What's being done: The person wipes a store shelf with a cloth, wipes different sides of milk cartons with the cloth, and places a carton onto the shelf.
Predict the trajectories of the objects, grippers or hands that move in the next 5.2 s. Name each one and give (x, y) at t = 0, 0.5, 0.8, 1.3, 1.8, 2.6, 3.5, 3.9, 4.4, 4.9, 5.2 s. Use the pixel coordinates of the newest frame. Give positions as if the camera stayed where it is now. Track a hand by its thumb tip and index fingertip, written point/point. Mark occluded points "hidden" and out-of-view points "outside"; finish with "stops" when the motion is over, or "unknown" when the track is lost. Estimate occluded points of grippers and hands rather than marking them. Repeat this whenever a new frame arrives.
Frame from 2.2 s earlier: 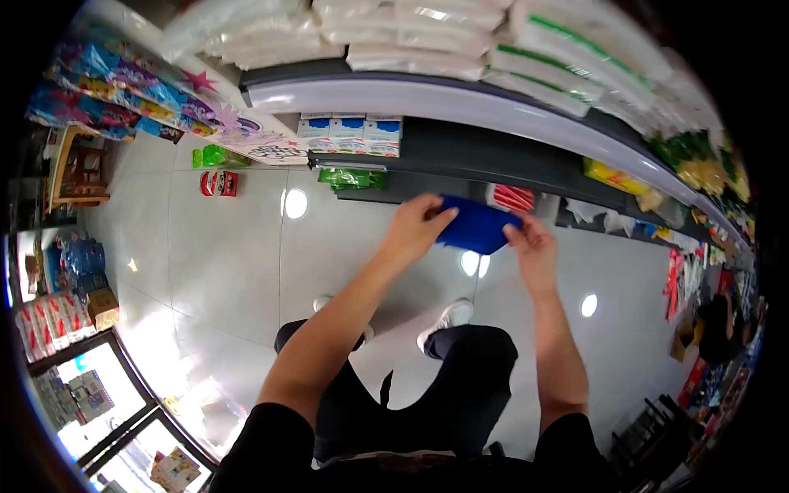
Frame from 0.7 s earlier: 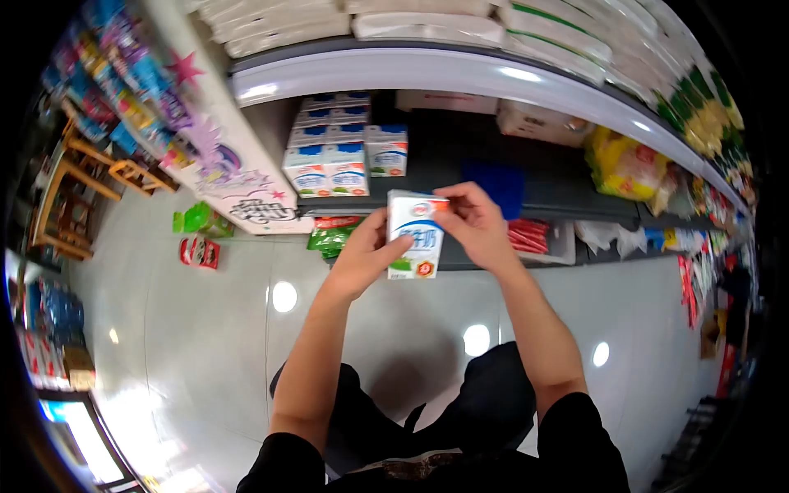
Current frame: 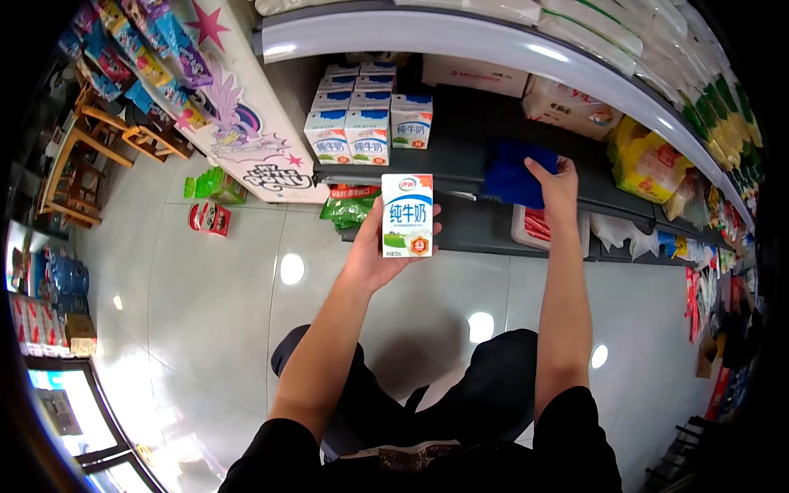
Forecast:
blue cloth: (517, 174) (495, 233) (481, 247) (437, 238) (474, 224) (472, 243) (476, 247) (473, 249) (465, 256) (474, 241) (473, 251)
white and blue milk carton: (407, 216) (414, 224) (411, 222) (419, 214) (440, 234) (441, 253) (439, 259) (432, 248) (426, 220) (434, 238) (432, 260)
left hand: (375, 197)/(417, 192) (380, 209)/(408, 180) (395, 226)/(409, 181) (426, 242)/(415, 190) (445, 278)/(437, 204) (442, 282)/(443, 225) (435, 281)/(445, 236) (437, 267)/(439, 223) (437, 251)/(418, 195) (437, 266)/(435, 210) (412, 267)/(443, 247)
right hand: (529, 160)/(543, 153) (523, 224)/(536, 222) (501, 234)/(508, 229) (428, 261)/(443, 218) (487, 199)/(476, 183) (467, 219)/(461, 205) (470, 238)/(472, 213) (467, 256)/(472, 229) (452, 267)/(462, 240) (474, 235)/(476, 213) (464, 264)/(460, 222)

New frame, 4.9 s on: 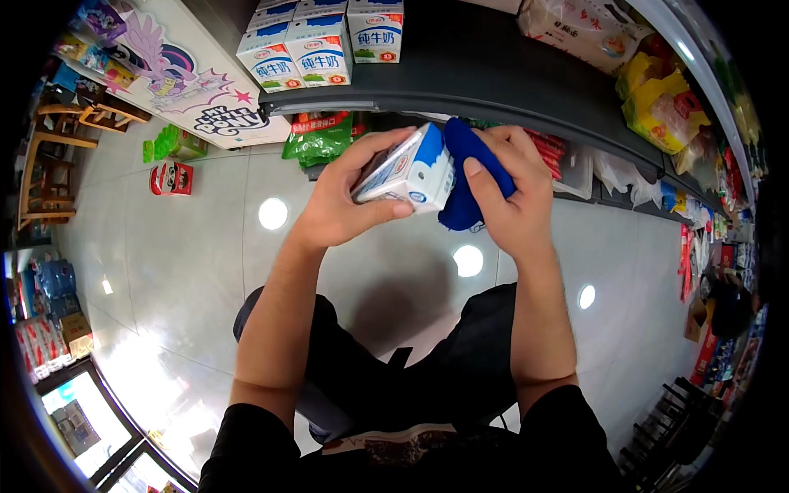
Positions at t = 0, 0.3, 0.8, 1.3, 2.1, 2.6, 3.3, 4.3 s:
blue cloth: (467, 175) (469, 193) (480, 194) (474, 200) (466, 208) (474, 201) (473, 191) (472, 221)
white and blue milk carton: (407, 171) (405, 204) (412, 183) (400, 217) (396, 215) (403, 212) (401, 207) (399, 196)
left hand: (414, 212)/(408, 133) (374, 217)/(422, 184) (401, 214)/(406, 148) (363, 189)/(407, 185) (353, 168)/(416, 186) (358, 172)/(416, 187) (358, 166)/(415, 182) (367, 164)/(408, 171)
right hand: (467, 167)/(468, 136) (454, 211)/(445, 147) (472, 164)/(462, 145) (464, 214)/(449, 163) (445, 231)/(440, 190) (454, 220)/(451, 175) (463, 200)/(459, 155) (465, 239)/(463, 178)

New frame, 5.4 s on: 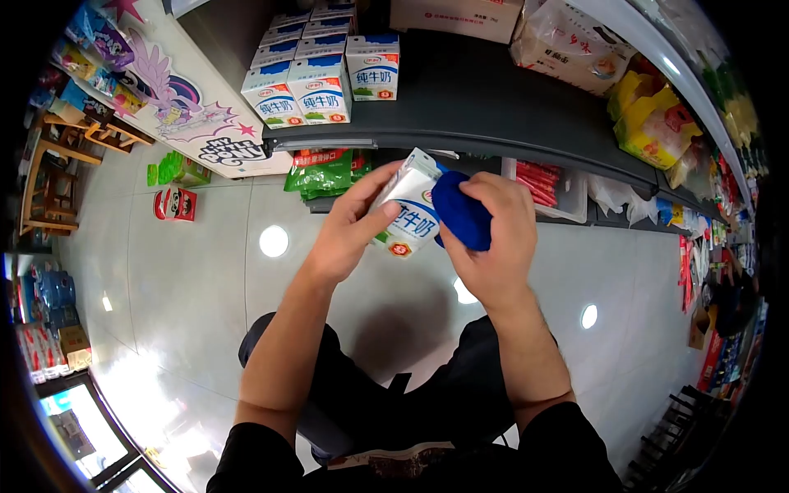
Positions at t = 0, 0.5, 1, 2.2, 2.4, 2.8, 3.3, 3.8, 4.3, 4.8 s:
blue cloth: (460, 211) (451, 191) (439, 199) (441, 222) (440, 219) (463, 197) (411, 222) (425, 180) (421, 196) (465, 214)
white and blue milk carton: (409, 206) (409, 199) (403, 191) (409, 188) (407, 188) (407, 192) (363, 177) (365, 174) (372, 173) (422, 214)
left hand: (397, 199)/(400, 165) (405, 191)/(400, 150) (400, 192)/(381, 143) (389, 182)/(397, 162) (388, 180)/(393, 156) (395, 183)/(397, 169) (337, 162)/(365, 158) (339, 165)/(370, 152) (350, 172)/(381, 160) (412, 183)/(420, 176)
right hand: (445, 222)/(462, 181) (435, 201)/(457, 158) (421, 208)/(439, 165) (442, 189)/(442, 162) (441, 185)/(447, 166) (485, 172)/(480, 158) (402, 225)/(405, 185) (404, 214)/(413, 170) (409, 214)/(417, 169) (445, 243)/(453, 193)

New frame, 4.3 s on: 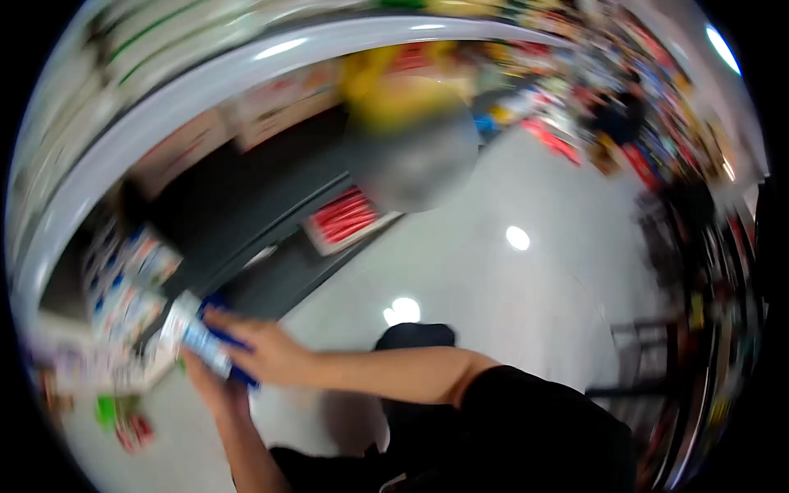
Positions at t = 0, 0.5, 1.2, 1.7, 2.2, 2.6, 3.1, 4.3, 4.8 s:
blue cloth: (226, 333) (240, 333) (251, 353) (251, 347) (243, 332) (247, 366) (240, 373) (236, 373) (254, 345)
white and blue milk carton: (197, 335) (230, 347) (229, 338) (226, 338) (241, 345) (202, 345) stops
left hand: (182, 347)/(198, 320) (203, 336)/(214, 320) (193, 337)/(212, 309) (193, 336)/(204, 312) (220, 334)/(214, 315) (169, 346)/(181, 326) (175, 353)/(193, 323) (179, 354)/(206, 320) (172, 356)/(191, 316)
right hand: (227, 351)/(210, 316) (251, 358)/(221, 327) (253, 359)/(232, 336) (251, 351)/(238, 330) (246, 345)/(228, 314) (260, 380)/(235, 359) (260, 395)/(233, 377) (265, 409)/(229, 391) (253, 337)/(243, 315)

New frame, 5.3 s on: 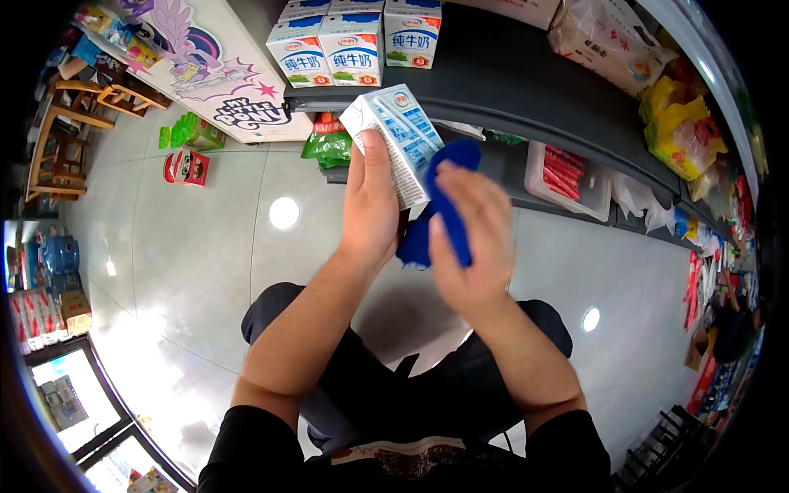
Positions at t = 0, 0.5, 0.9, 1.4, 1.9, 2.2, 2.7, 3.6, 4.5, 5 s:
blue cloth: (441, 203) (462, 163) (466, 159) (445, 198) (442, 206) (481, 186) (477, 181) (487, 185) (435, 168) (452, 182)
white and blue milk carton: (396, 144) (418, 157) (427, 156) (382, 127) (405, 119) (423, 133) (406, 126) (439, 158) (403, 136) (431, 140)
left hand: (357, 132)/(398, 118) (410, 144)/(415, 126) (428, 148)/(424, 127) (353, 119)/(381, 98) (404, 130)/(402, 106) (425, 151)/(418, 118) (404, 142)/(400, 110) (449, 160)/(428, 134) (393, 124)/(397, 128) (420, 134)/(423, 134)
right hand: (433, 223)/(441, 178) (443, 196)/(456, 148) (445, 196)/(460, 148) (457, 182)/(452, 166) (458, 193)/(443, 188) (515, 163)/(490, 158) (489, 176)/(481, 157) (479, 193)/(496, 148) (421, 215)/(425, 163) (447, 206)/(448, 158)

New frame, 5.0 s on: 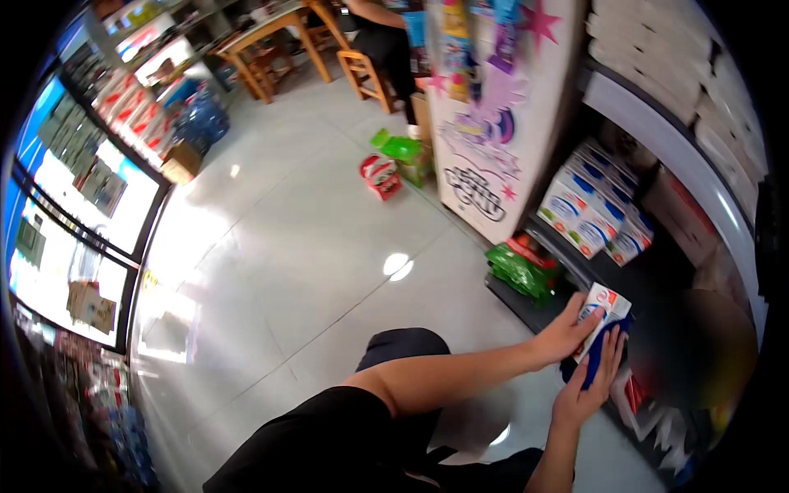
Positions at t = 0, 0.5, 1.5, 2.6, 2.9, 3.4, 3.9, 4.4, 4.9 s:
blue cloth: (600, 348) (616, 329) (616, 353) (620, 367) (612, 369) (609, 349) (607, 352) (624, 370) (666, 307)
white and blue milk carton: (600, 316) (601, 308) (600, 314) (610, 337) (603, 342) (596, 317) (595, 320) (589, 288) (589, 321)
left hand: (600, 309)/(597, 308) (598, 304)/(595, 305) (599, 311)/(604, 301) (604, 300)/(621, 317) (617, 326)/(614, 315) (612, 298)/(605, 295) (610, 303)/(603, 302) (574, 246)/(600, 259) (585, 272)/(608, 286)
right hand: (589, 359)/(607, 333) (581, 361)/(605, 329) (608, 357)/(630, 336) (639, 357)/(637, 339) (624, 355)/(630, 336) (598, 358)/(615, 334) (597, 357)/(618, 335) (661, 369)/(652, 352) (630, 300)/(651, 283)

